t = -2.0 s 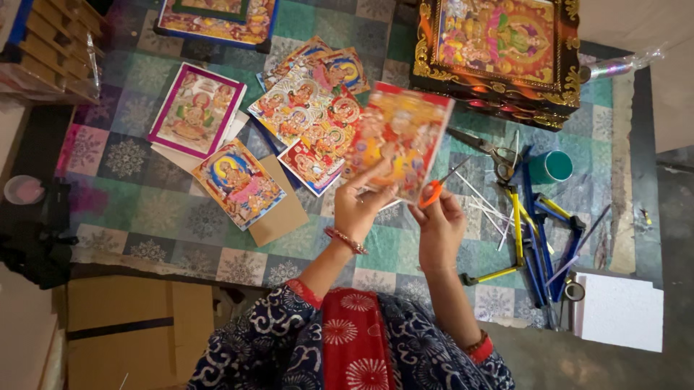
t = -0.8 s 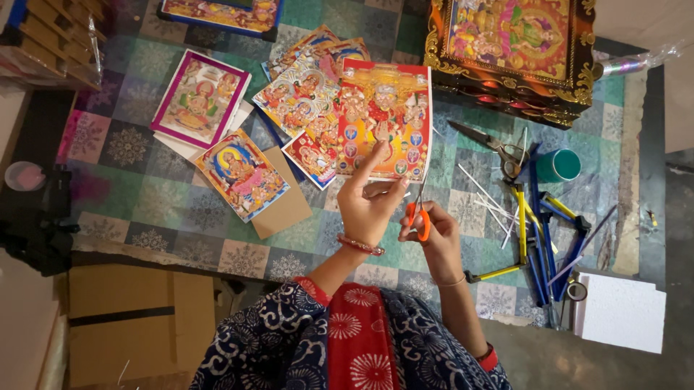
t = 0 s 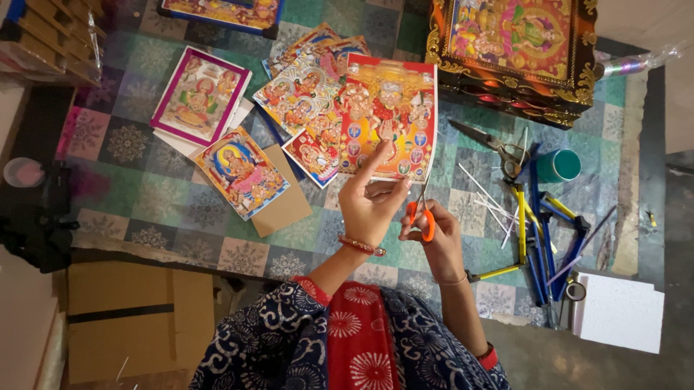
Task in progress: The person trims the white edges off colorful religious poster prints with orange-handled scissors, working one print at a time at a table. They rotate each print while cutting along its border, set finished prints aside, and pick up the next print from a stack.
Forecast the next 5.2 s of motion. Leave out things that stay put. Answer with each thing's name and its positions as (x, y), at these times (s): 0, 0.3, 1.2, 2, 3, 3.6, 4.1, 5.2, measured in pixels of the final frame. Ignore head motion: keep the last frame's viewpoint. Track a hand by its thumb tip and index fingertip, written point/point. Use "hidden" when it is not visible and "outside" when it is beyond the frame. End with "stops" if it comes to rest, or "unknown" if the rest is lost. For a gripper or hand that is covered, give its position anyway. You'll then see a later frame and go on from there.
red and yellow deity print: (389, 117) (389, 117) (383, 120) (382, 119) (380, 119) (375, 118) (379, 117) (391, 132)

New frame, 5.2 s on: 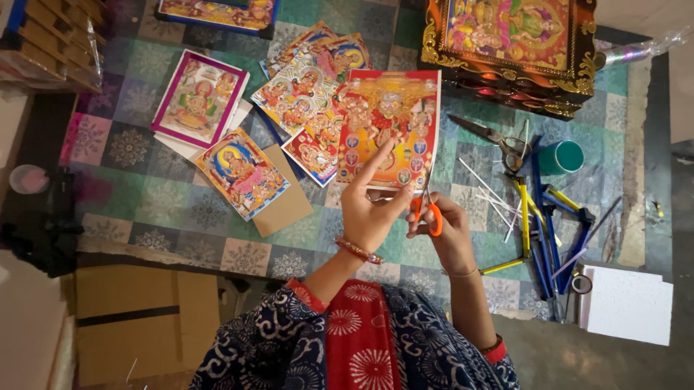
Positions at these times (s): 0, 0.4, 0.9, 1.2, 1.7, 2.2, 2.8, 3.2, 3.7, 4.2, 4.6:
red and yellow deity print: (389, 129) (387, 135) (386, 122) (386, 121) (384, 119) (384, 119) (365, 164) (362, 171) (364, 175) stops
orange-handled scissors: (426, 204) (427, 206) (427, 206) (427, 207) (425, 206) (423, 206) (395, 213) (387, 227) (389, 222) stops
left hand: (409, 189)/(389, 140) (409, 191)/(391, 142) (408, 193)/(390, 145) (407, 193)/(387, 144) (407, 191)/(386, 141) (406, 189)/(385, 141) (381, 193)/(370, 163) (376, 206)/(371, 185) (376, 213)/(373, 191) stops
right hand: (427, 210)/(416, 212) (427, 211)/(417, 210) (426, 211)/(418, 214) (426, 210)/(416, 212) (425, 210)/(417, 213) (421, 210)/(415, 212) (397, 212)/(389, 215) (390, 226)/(380, 228) (392, 217)/(383, 226) stops

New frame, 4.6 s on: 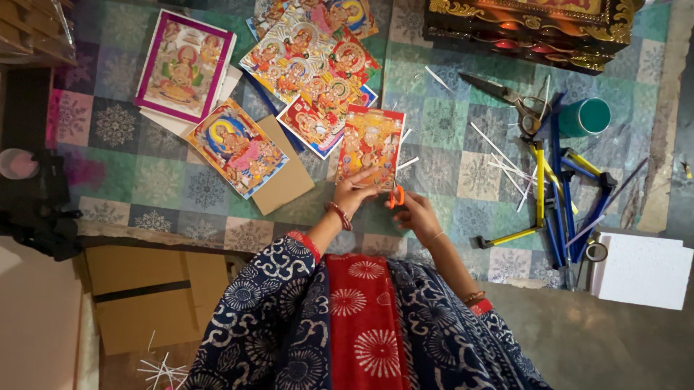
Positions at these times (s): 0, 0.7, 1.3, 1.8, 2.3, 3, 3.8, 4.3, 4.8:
left hand: (380, 187)/(379, 164) (382, 192)/(383, 171) (384, 191)/(384, 170) (383, 193)/(385, 170) (382, 193)/(385, 170) (383, 194)/(386, 172) (372, 199)/(342, 170) (366, 168)/(337, 151) (361, 160)/(353, 167)

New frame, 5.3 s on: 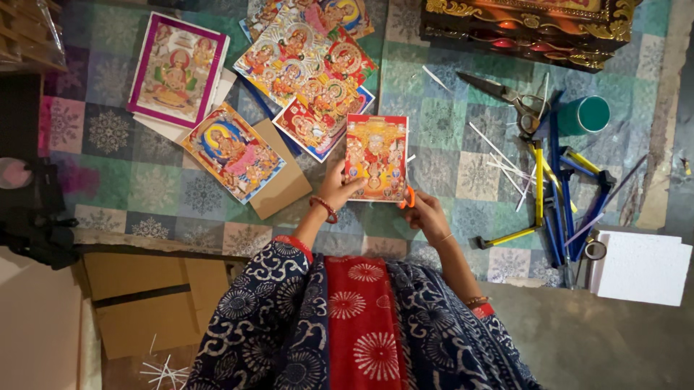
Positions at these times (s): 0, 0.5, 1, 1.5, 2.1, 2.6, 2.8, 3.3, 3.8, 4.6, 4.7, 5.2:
right hand: (404, 184)/(397, 196) (406, 184)/(400, 198) (406, 185)/(400, 201) (403, 186)/(400, 202) (406, 188)/(397, 201) (401, 177)/(395, 194) (396, 179)/(392, 189) (397, 184)/(396, 186) (396, 186)/(396, 190) (397, 179)/(392, 183) stops

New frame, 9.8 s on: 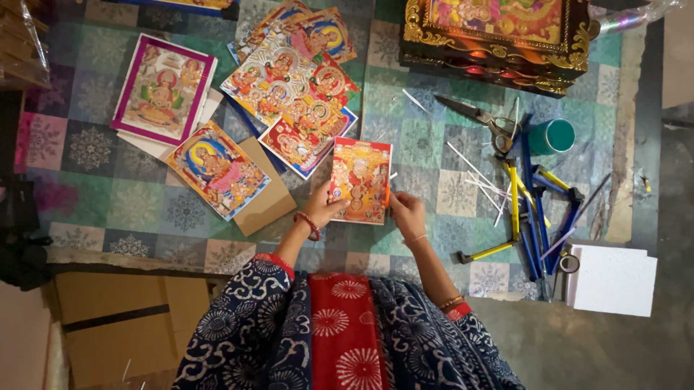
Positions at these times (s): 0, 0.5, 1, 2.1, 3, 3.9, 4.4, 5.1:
red and yellow deity print: (361, 181) (362, 180) (363, 181) (362, 180) (364, 180) (365, 182) (366, 182) (357, 167)
orange-handled scissors: (388, 194) (389, 190) (390, 188) (388, 188) (391, 186) (393, 182) (400, 174) (403, 205)
left hand: (356, 197)/(351, 177) (355, 197)/(351, 178) (356, 197)/(352, 178) (356, 197)/(352, 177) (355, 199)/(352, 179) (357, 200)/(355, 177) (358, 200)/(356, 178) (348, 185)/(340, 170)
right hand: (385, 183)/(379, 193) (386, 178)/(380, 191) (387, 176)/(382, 186) (387, 181)/(383, 185) (389, 177)/(387, 184) (389, 171)/(388, 177) (400, 167)/(396, 175) (405, 195)/(400, 201)

